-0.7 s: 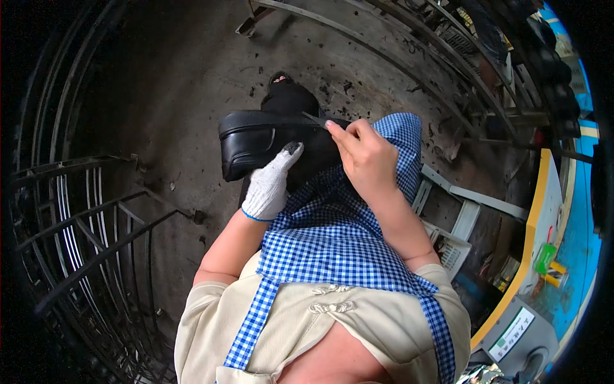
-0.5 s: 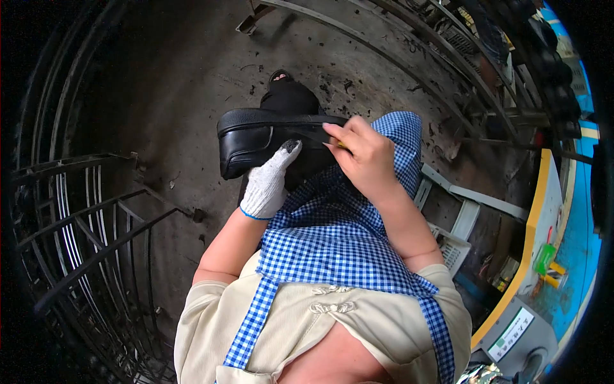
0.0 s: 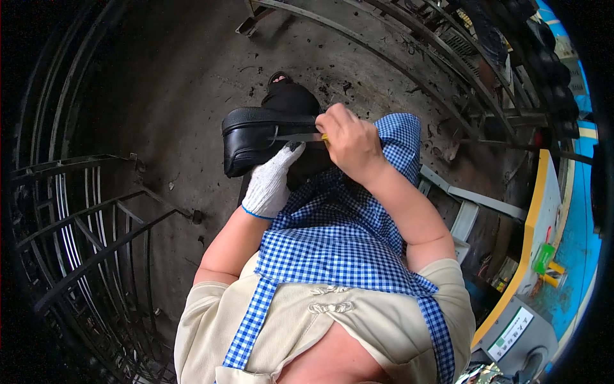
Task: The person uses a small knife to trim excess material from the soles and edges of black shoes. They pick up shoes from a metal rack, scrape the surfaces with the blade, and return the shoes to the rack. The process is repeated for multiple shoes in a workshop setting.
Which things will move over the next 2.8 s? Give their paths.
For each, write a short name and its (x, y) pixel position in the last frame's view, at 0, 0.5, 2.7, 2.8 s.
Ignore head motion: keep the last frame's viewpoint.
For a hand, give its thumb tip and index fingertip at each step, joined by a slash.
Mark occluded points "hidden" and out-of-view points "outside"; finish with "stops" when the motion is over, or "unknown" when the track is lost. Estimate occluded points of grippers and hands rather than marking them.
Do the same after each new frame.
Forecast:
black leather shoe: (301, 147) (318, 147) (340, 174) (339, 175)
small yellow-handled knife: (320, 137) (415, 143) (386, 152) (380, 154)
left hand: (305, 178)/(303, 142) (296, 140)/(309, 133) (350, 166)/(341, 105) (349, 164)/(339, 104)
right hand: (324, 129)/(325, 124) (407, 148)/(402, 122) (388, 170)/(388, 144) (389, 171)/(385, 150)

